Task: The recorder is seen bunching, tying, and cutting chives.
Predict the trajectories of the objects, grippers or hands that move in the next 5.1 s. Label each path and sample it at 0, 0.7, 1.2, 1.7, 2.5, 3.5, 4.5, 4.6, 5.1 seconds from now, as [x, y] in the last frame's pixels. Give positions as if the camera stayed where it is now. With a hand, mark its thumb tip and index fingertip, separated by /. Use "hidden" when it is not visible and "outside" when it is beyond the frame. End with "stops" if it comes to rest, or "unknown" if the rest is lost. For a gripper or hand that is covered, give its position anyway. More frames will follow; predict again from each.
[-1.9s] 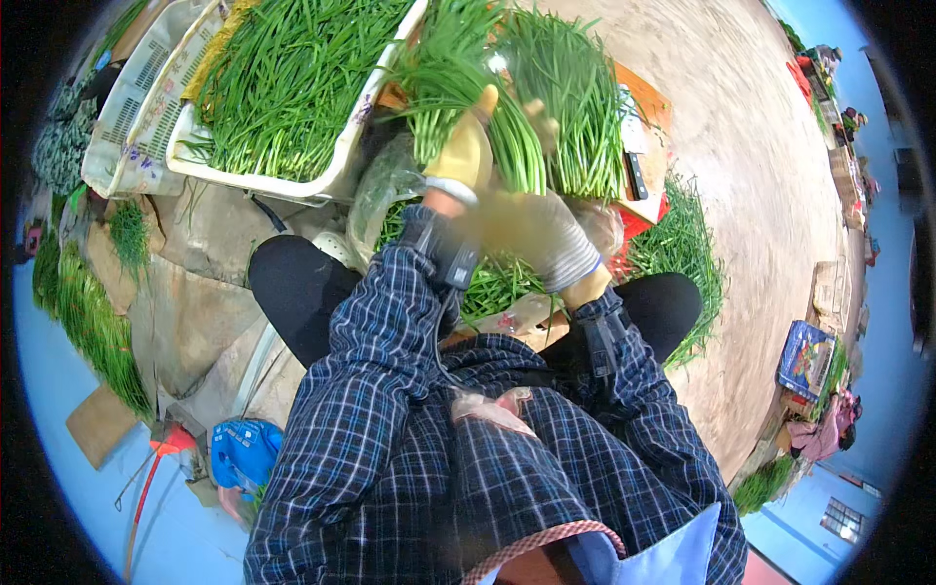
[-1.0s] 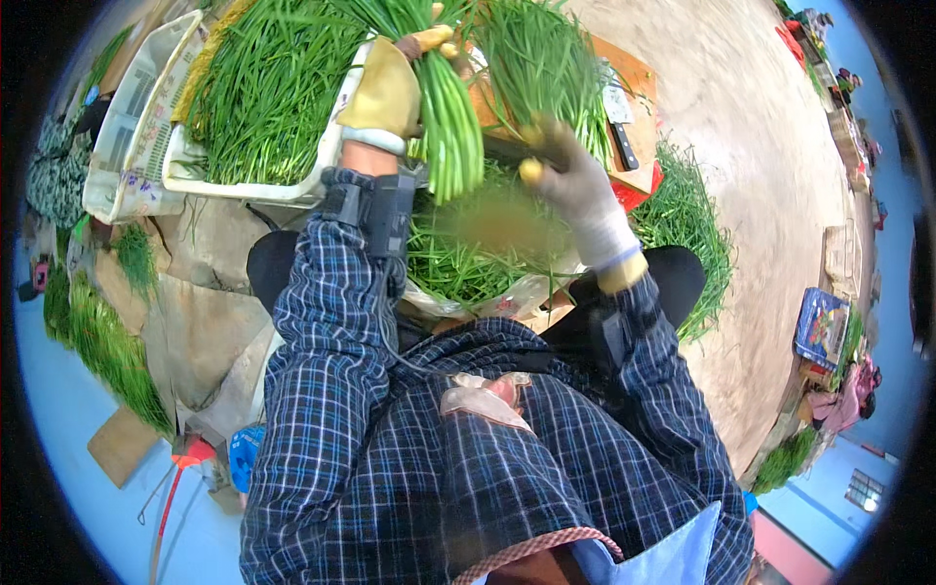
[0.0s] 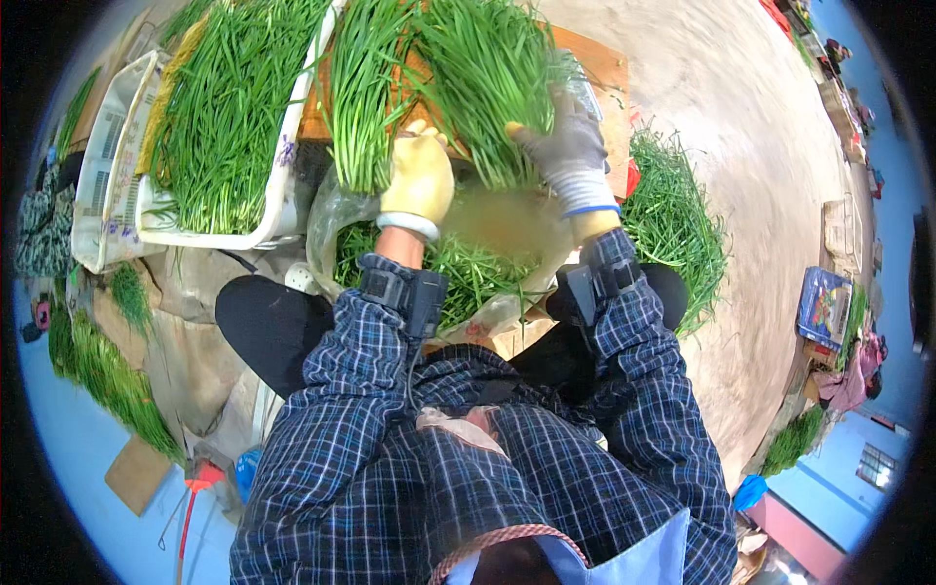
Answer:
red tying string: hidden hidden hidden hidden hidden hidden [671, 227] [646, 265] [579, 258]
left hand: [440, 134]/[440, 135] [471, 168]/[463, 181] [514, 125]/[489, 143] [463, 113]/[460, 124] [452, 123]/[447, 135] [430, 131]/[445, 110] [514, 182]/[516, 154] [544, 243]/[555, 243] [550, 273]/[567, 277]
right hand: [518, 123]/[558, 81] [556, 116]/[577, 100] [519, 111]/[546, 104] [541, 117]/[564, 110] [558, 115]/[569, 105] [609, 197]/[605, 196] [670, 229]/[661, 234] [669, 232]/[656, 236] [594, 247]/[585, 250]

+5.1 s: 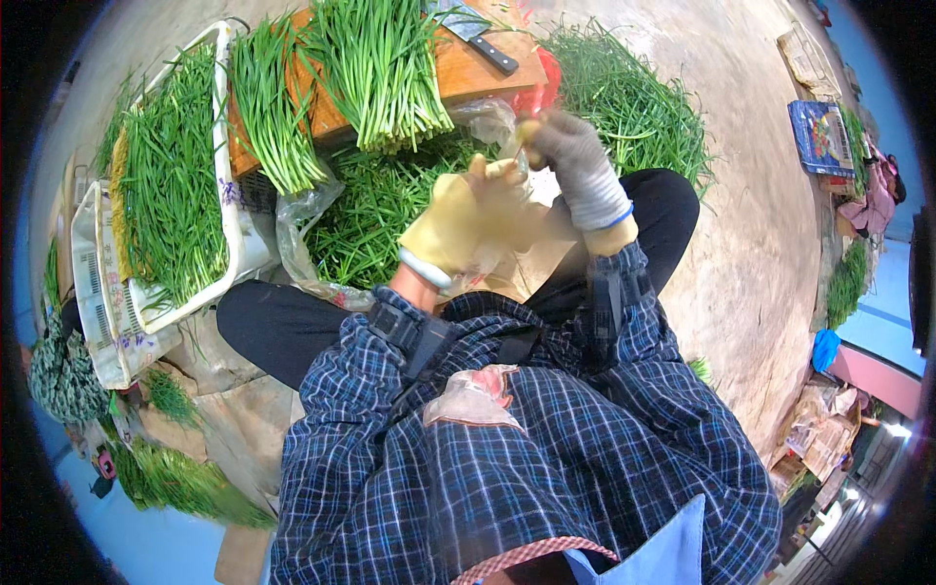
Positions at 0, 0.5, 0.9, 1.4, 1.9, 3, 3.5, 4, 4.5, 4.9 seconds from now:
red tying string: [522, 146] [527, 173] [519, 168] [465, 136] [464, 148] [445, 176] [443, 183] [430, 181] [419, 178] hidden
left hand: [498, 171]/[524, 172] [493, 172]/[494, 171] [482, 178]/[487, 177] [477, 173]/[480, 173] [451, 171]/[451, 155] [444, 175]/[440, 176] [443, 199]/[440, 190] [446, 195]/[439, 201] [347, 180]/[359, 178] [349, 133]/[356, 130]
right hand: [530, 127]/[526, 136] [518, 148]/[503, 137] [522, 124]/[508, 112] [491, 139]/[481, 122] [478, 149]/[474, 146] [447, 177]/[442, 171] [464, 165]/[458, 161] [455, 180]/[452, 172] [471, 166]/[478, 178] [465, 83]/[469, 90]

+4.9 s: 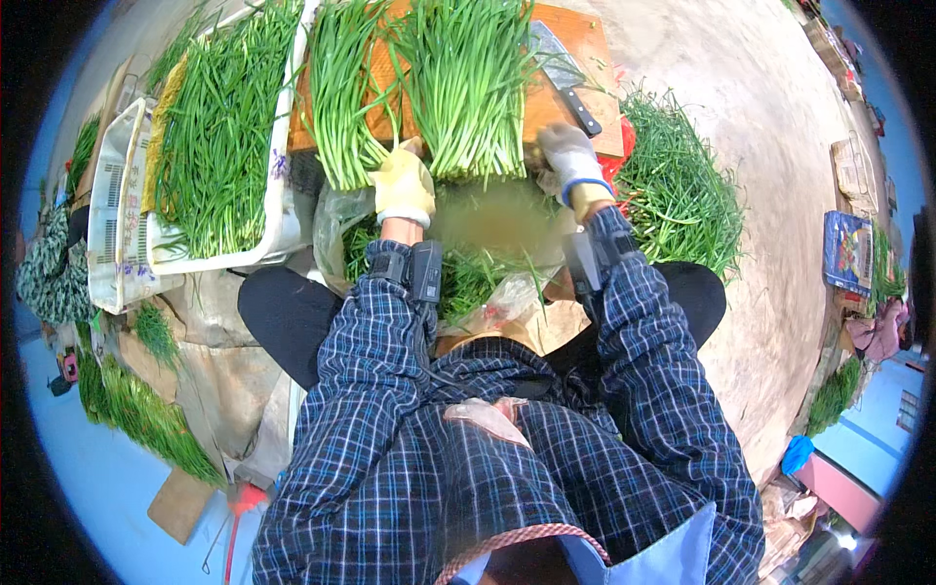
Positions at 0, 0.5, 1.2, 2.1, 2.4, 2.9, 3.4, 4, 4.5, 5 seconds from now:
large bunch of chives: [468, 88] [472, 78] [478, 93] [498, 75] [488, 69] stops
left hand: [413, 142]/[419, 140] [460, 134]/[450, 132] [429, 120]/[438, 124] [514, 113]/[512, 109] [502, 96]/[500, 98] [483, 108]/[478, 113] [491, 106]/[493, 98] [485, 114]/[486, 110] [485, 111]/[490, 100] [489, 112]/[487, 114]
right hand: [540, 126]/[540, 133] [524, 110]/[530, 113] [565, 111]/[568, 108] [532, 95]/[533, 92] [500, 101]/[507, 94] [493, 108]/[507, 102] [503, 106]/[508, 98] [491, 108]/[508, 105] [489, 113]/[503, 109] [488, 110]/[502, 96]

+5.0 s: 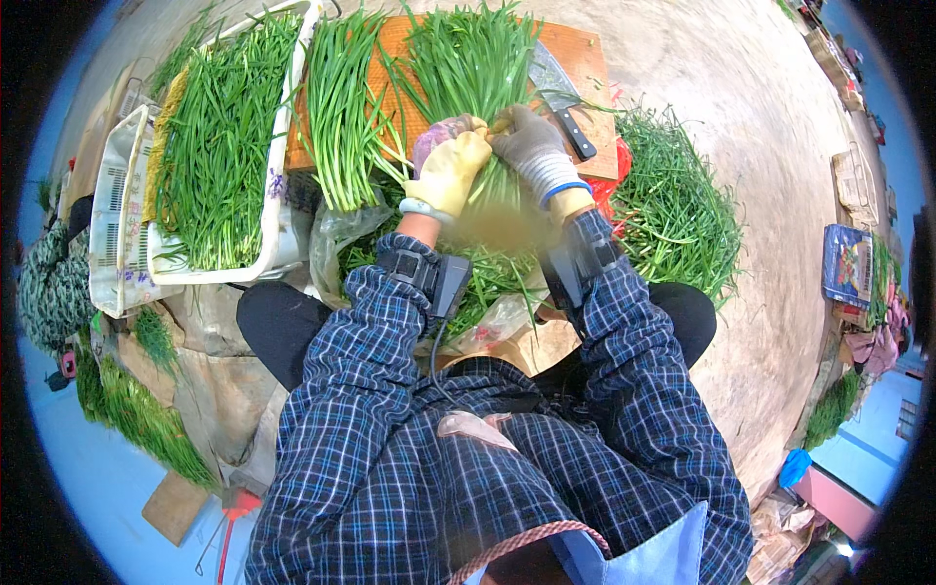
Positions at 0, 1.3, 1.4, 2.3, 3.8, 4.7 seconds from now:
red tying string: hidden [470, 103] [463, 114] [473, 126] [499, 132] hidden
left hand: [484, 137]/[482, 138] [464, 134]/[486, 128] [461, 137]/[475, 130] [462, 129]/[461, 127] [497, 153]/[501, 148] [473, 131]/[477, 125]
right hand: [483, 134]/[499, 119] [479, 91]/[475, 81] [472, 98]/[472, 89] [495, 160]/[510, 154] [544, 165]/[539, 164] [471, 36]/[477, 28]

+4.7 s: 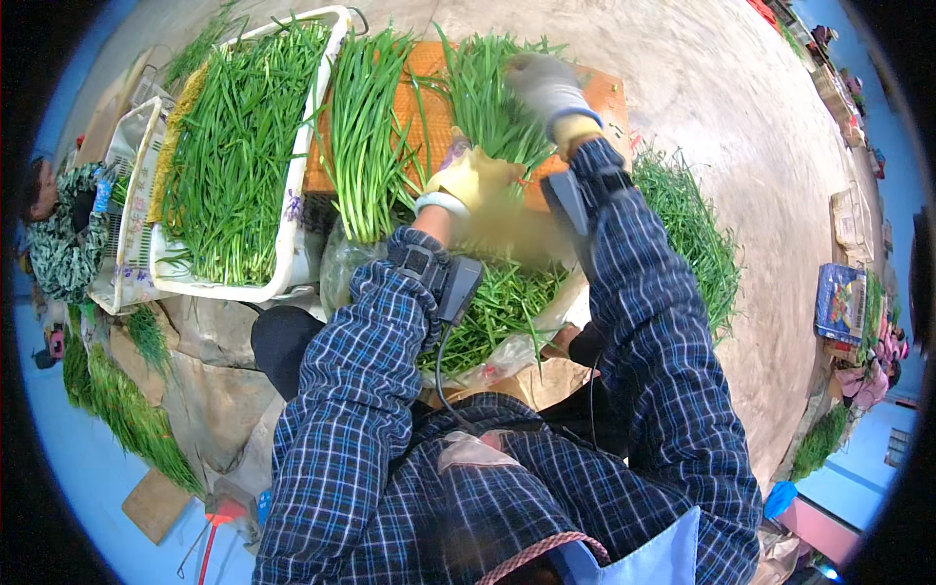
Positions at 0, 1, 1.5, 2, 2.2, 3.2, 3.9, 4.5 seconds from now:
large bunch of chives: [497, 132] [509, 132] [502, 142] [486, 122] [467, 117] [478, 128] [468, 101] [393, 85]
red tying string: hidden hidden [512, 176] [474, 129] [453, 141] hidden [474, 111] [372, 114]
left hand: [496, 171]/[500, 164] [511, 179]/[520, 166] [472, 173]/[489, 163] [467, 141]/[466, 147] [455, 158]/[462, 153] [472, 169]/[431, 112] [443, 99]/[457, 104] [376, 113]/[414, 109]
right hand: [502, 73]/[508, 64] [581, 18]/[574, 17] [552, 213]/[575, 187] [496, 133]/[494, 124] [485, 140]/[493, 130] [505, 129]/[498, 136] [477, 173]/[500, 137] [493, 291]/[491, 251]

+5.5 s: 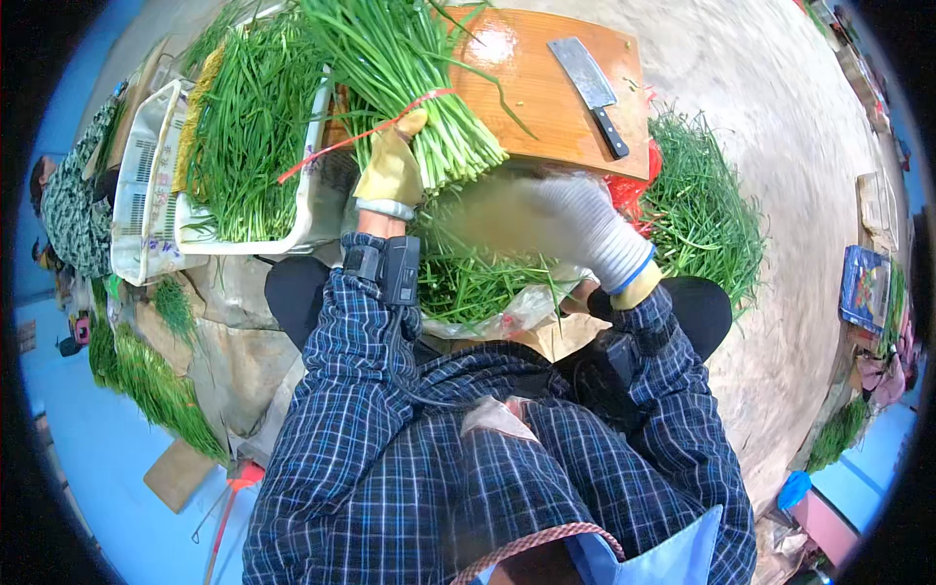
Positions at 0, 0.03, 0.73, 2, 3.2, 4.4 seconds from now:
large bunch of chives: [409, 82] [406, 83] [373, 77] [472, 52] [472, 70] [450, 65]
red tying string: [398, 117] [396, 118] [393, 113] [516, 61] hidden hidden
left hand: [417, 109]/[442, 105] [415, 108]/[439, 105] [413, 111]/[433, 100] [509, 106]/[517, 73] [562, 94]/[556, 75] [530, 93]/[530, 66]
right hand: [507, 216]/[506, 197] [507, 202]/[507, 182] [537, 154]/[516, 154] [606, 113]/[609, 101] [574, 142]/[584, 140] [603, 115]/[608, 108]

